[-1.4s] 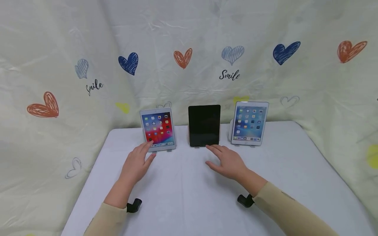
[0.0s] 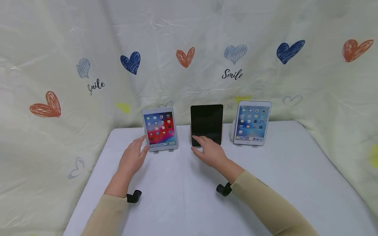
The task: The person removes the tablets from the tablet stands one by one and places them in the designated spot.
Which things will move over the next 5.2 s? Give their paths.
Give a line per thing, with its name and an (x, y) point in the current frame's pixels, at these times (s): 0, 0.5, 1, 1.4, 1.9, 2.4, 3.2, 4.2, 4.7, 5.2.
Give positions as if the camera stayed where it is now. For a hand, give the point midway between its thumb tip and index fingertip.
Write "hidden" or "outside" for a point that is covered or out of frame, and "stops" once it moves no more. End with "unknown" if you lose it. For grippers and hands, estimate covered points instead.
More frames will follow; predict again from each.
left hand: (152, 141) (150, 138) (148, 133) stops
right hand: (197, 143) (192, 138) (184, 133) (181, 131) (179, 127) (178, 126) (179, 126) (179, 125) (181, 125) (183, 125)

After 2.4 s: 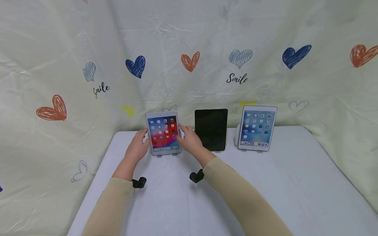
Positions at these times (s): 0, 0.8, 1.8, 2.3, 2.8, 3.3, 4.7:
white tablet with red wallpaper: (164, 132) (163, 135) (163, 135) (164, 135) (165, 136) (168, 139) (168, 160)
left hand: (152, 133) (152, 134) (152, 134) (152, 134) (153, 134) (156, 137) (155, 155)
right hand: (182, 130) (183, 130) (183, 129) (185, 129) (187, 129) (190, 132) (189, 152)

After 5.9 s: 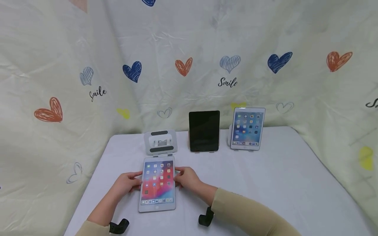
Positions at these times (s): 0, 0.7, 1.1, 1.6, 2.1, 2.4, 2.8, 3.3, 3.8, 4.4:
left hand: (147, 178) (148, 180) (148, 179) (148, 179) (148, 179) (148, 178) (149, 172) (159, 166) (172, 159) (181, 153)
right hand: (178, 174) (178, 177) (179, 176) (179, 176) (179, 176) (181, 174) (185, 170) (195, 162) (210, 156) (225, 145)

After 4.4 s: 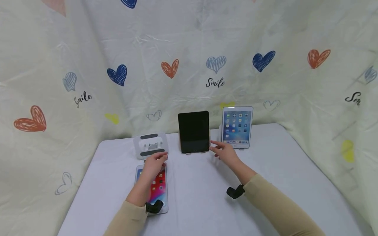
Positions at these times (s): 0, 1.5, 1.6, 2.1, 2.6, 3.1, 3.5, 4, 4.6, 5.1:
left hand: (172, 154) (182, 132) (183, 131) (185, 129) (184, 130) (185, 131) (185, 130) (184, 130) (184, 131) (185, 133)
right hand: (215, 145) (215, 128) (215, 128) (212, 126) (213, 127) (214, 128) stops

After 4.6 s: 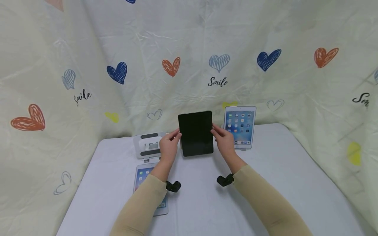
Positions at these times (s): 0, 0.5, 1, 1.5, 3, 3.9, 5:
black tablet: (196, 134) (197, 137) (196, 144) (196, 153) (204, 179) stops
left hand: (185, 131) (186, 134) (185, 139) (185, 147) (191, 173) (192, 176) (191, 179)
right hand: (217, 127) (217, 130) (217, 136) (217, 144) (221, 168) (221, 169) (221, 172)

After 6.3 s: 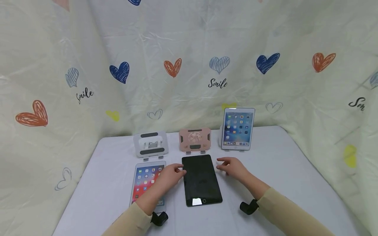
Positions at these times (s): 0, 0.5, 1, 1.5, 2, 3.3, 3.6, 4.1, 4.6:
left hand: (190, 170) (196, 164) (203, 154) (211, 144) (220, 138) (230, 127) stops
right hand: (222, 164) (225, 160) (233, 155) (241, 146) (248, 140) (259, 128) (257, 127) (258, 128) (260, 128)

